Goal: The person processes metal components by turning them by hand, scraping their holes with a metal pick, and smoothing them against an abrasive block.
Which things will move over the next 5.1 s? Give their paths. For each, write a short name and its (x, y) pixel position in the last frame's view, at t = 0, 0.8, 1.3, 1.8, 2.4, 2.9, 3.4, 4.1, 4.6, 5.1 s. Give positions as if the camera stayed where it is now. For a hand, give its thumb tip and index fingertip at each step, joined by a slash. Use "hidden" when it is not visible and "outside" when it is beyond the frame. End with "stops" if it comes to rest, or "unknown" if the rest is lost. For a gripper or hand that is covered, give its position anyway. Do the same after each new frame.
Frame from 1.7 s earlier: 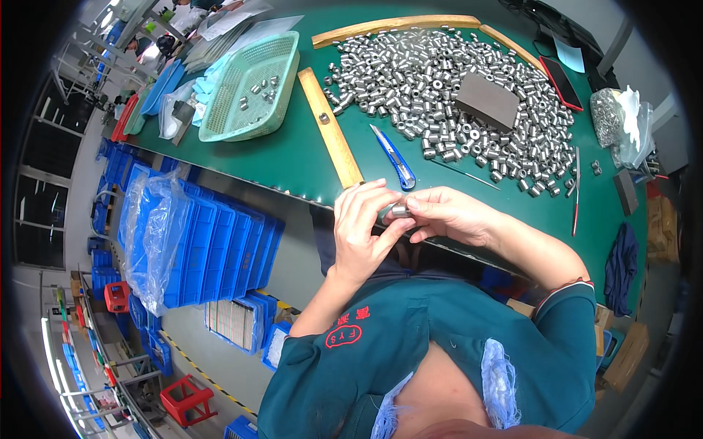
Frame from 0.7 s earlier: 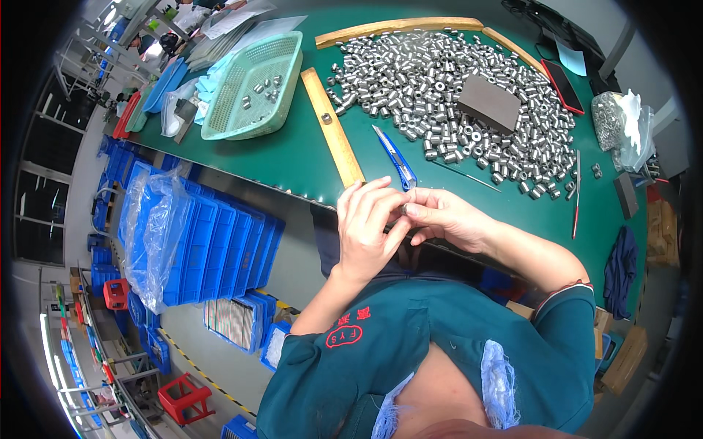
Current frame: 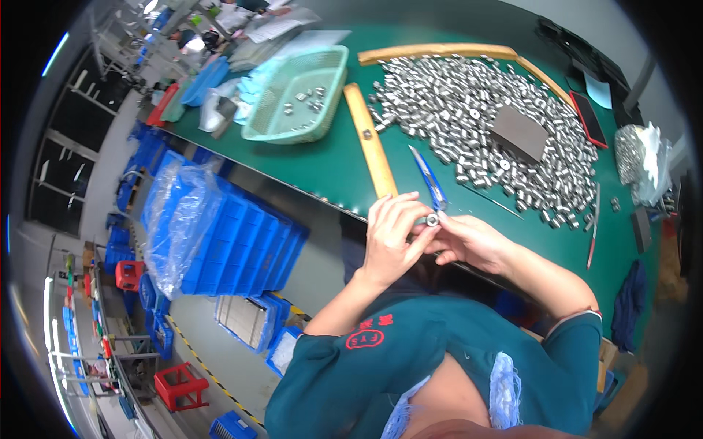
small steel bushing: (368, 134) (368, 134) (376, 141) (436, 218) (433, 224) (432, 228) (422, 226) (419, 230) (425, 233) (431, 237)
thin green-handled metal pick: (489, 200) (489, 200) (489, 200) (489, 200) (489, 200) (489, 200) (475, 193) (465, 192) (474, 221) (463, 232)
left hand: (434, 227)/(427, 212) (358, 140)/(350, 129) (380, 149)/(376, 138) (430, 230)/(427, 205) (426, 237)/(420, 214) (424, 241)/(421, 220) (415, 239)/(412, 219) (413, 242)/(413, 220) (416, 247)/(417, 225) (424, 249)/(424, 229)
right hand: (440, 211)/(415, 229) (433, 218)/(416, 229) (431, 225)/(418, 229) (441, 213)/(420, 223) (437, 222)/(418, 228) (434, 228)/(419, 233) (487, 197)/(489, 192) (467, 205)/(465, 196) (461, 233)/(463, 223) (451, 243)/(450, 233)

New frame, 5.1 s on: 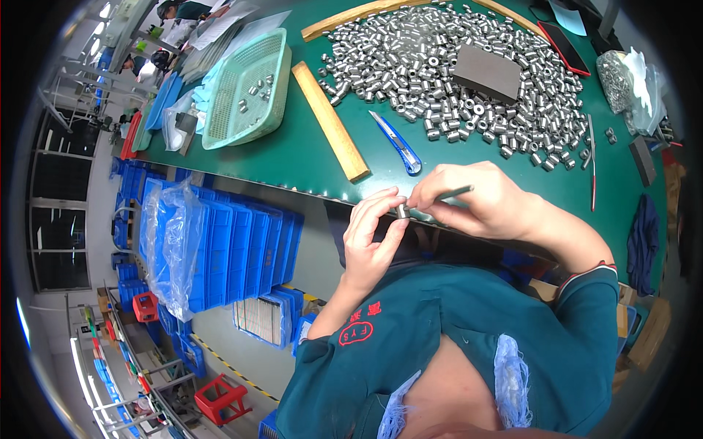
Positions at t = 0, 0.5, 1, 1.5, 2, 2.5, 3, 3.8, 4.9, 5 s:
thin green-handled metal pick: (437, 198) (446, 191) (438, 206) (444, 216) (456, 205) (461, 216) (442, 201) (441, 163) (429, 208) (432, 207)
left hand: (404, 220)/(398, 199) (409, 217)/(400, 195) (408, 220)/(404, 200) (408, 220)/(403, 200) (407, 219)/(400, 197) (405, 215)/(401, 192) (402, 216)/(399, 193) (405, 218)/(405, 198) (416, 229)/(406, 211) (416, 230)/(408, 210)
right hand: (427, 211)/(423, 202) (436, 203)/(433, 194) (434, 215)/(429, 209) (435, 216)/(432, 211) (438, 215)/(436, 204) (439, 218)/(435, 215) (435, 210)/(429, 202) (437, 175)/(426, 173) (426, 216)/(419, 205) (422, 223)/(415, 216)

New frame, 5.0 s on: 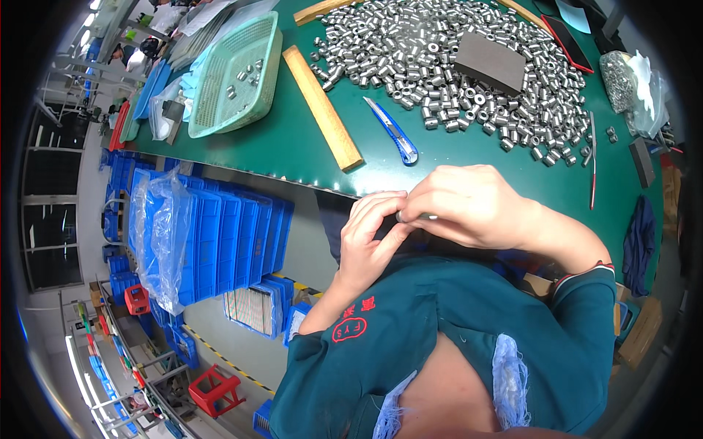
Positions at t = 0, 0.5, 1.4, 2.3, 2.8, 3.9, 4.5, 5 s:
small steel bushing: (401, 216) (403, 214) (407, 216) (407, 214) (393, 202) (396, 203) (399, 208) (393, 206)
thin green-handled metal pick: (430, 202) (444, 201) (432, 200) (425, 199) (456, 181) (457, 201) (446, 207) (436, 154)
left hand: (411, 223)/(403, 202) (407, 224)/(407, 203) (412, 227)/(407, 206) (414, 223)/(408, 203) (401, 213)/(397, 194) (402, 212)/(394, 192) (404, 218)/(397, 197) (400, 217)/(390, 194)
right hand: (418, 218)/(411, 210) (433, 207)/(435, 189) (425, 206)/(424, 194) (424, 206)/(423, 193) (451, 188)/(455, 164) (452, 201)/(456, 193) (435, 211)/(435, 200) (445, 162)/(431, 143)

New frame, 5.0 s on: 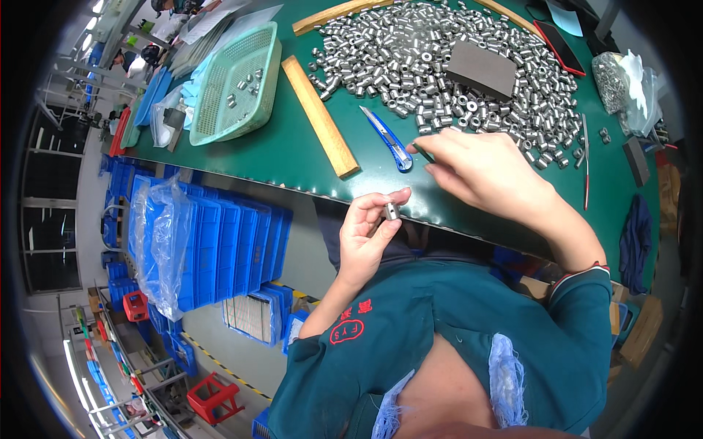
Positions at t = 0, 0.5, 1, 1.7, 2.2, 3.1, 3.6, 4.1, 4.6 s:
small steel bushing: (390, 211) (388, 211) (392, 223) (394, 219) (414, 204) (400, 213) (419, 189) (432, 187) (400, 209)
thin green-handled metal pick: (431, 159) (457, 163) (471, 156) stops
left hand: (397, 221)/(388, 199) (395, 221)/(383, 198) (397, 233)/(388, 209) (398, 228)/(391, 207) (414, 216)/(408, 199) (399, 220)/(394, 201) (418, 204)/(409, 189) (429, 207)/(416, 190) (401, 215)/(393, 198)
right hand: (441, 167)/(426, 149) (460, 162)/(458, 152) (401, 226)/(392, 231) (401, 223)/(394, 223) (421, 207)/(417, 203) (404, 214)/(394, 218) (422, 193)/(414, 194) (436, 183)/(420, 175) (406, 207)/(397, 210)

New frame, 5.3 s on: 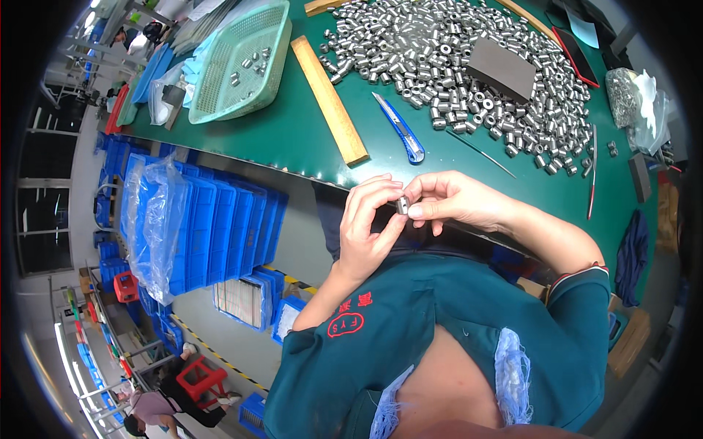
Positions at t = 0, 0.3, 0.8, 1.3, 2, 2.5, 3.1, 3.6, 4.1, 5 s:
small steel bushing: (403, 205) (404, 207) (393, 195) (388, 190) (379, 183) (376, 183) (371, 184) (378, 179) (390, 179) (374, 174)
gray abrasive block: (502, 70) (502, 70) (497, 69) (402, 210) (439, 145) (421, 175) (456, 93) (512, 64) stops
left hand: (404, 214)/(397, 193) (402, 216)/(399, 195) (394, 202)/(386, 182) (394, 206)/(381, 183) (381, 189)/(370, 169) (395, 196)/(379, 177) (376, 189)/(360, 173) (383, 187)/(367, 169) (393, 188)/(380, 168) (375, 179)/(377, 155)
right hand: (411, 212)/(402, 207) (411, 216)/(404, 207) (502, 94)/(501, 49) (441, 236)/(395, 203) (468, 177)/(430, 136) (455, 206)/(417, 164) (476, 124)/(450, 76) (515, 86)/(518, 46) (427, 189)/(425, 180) (593, 153)/(599, 147)

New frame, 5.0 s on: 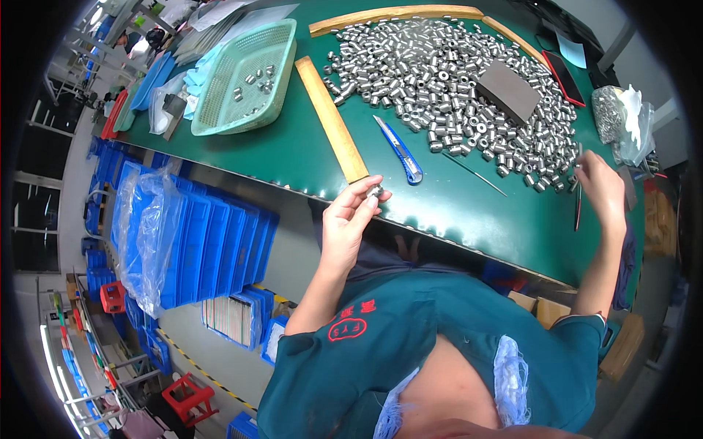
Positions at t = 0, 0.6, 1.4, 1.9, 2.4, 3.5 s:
small steel bushing: (375, 193) (371, 189) (377, 183) (379, 176) (339, 171) (409, 196)
red-handled flat file: (579, 188) (605, 177) (409, 196) (407, 186) (430, 141) (454, 171)
left hand: (375, 198)/(377, 176) (371, 196)/(372, 175) (378, 195)/(374, 165) (380, 188)/(374, 162) (342, 179)/(330, 154) (417, 202)/(402, 181)
right hand: (579, 169)/(584, 164) (606, 183)/(610, 168) (439, 205)/(401, 190) (442, 201)/(399, 184) (451, 161)/(426, 133) (420, 186)/(407, 199)

